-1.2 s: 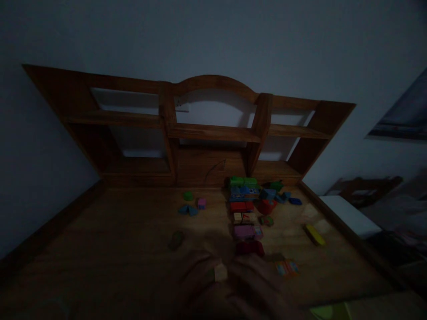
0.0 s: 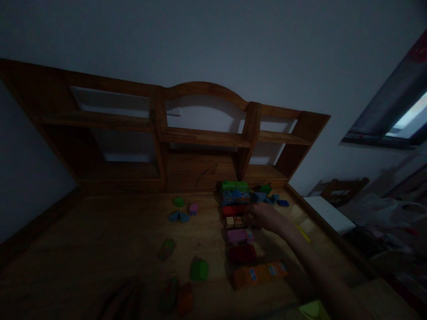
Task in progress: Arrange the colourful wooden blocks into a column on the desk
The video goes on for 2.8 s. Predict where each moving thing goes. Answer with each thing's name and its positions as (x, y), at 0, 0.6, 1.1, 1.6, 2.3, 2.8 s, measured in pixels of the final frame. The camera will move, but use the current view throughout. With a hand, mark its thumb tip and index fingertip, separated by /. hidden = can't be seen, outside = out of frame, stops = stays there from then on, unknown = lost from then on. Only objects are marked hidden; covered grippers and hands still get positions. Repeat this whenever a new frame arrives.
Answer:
green and brown rounded block: (169, 296) (169, 296) (165, 301) (161, 307) (156, 311) (198, 300)
orange cube: (185, 299) (185, 299) (185, 299) (188, 299) (208, 302) hidden
right hand: (250, 216)/(251, 221) (251, 218)/(250, 219) (206, 296)/(200, 277) (184, 300)/(190, 254) (196, 293)/(196, 274) (201, 305)/(194, 287)

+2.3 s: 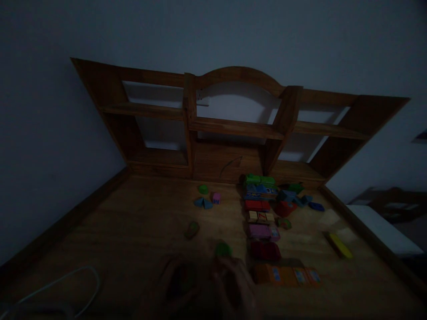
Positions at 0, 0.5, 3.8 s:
green and brown rounded block: (183, 279) (220, 281) hidden
orange cube: (229, 286) hidden (216, 269)
left hand: (186, 286)/(187, 264) (209, 307)/(215, 272) (184, 256)/(191, 236)
right hand: (219, 275)/(219, 258) (224, 286)/(217, 268) (306, 221)/(302, 215)

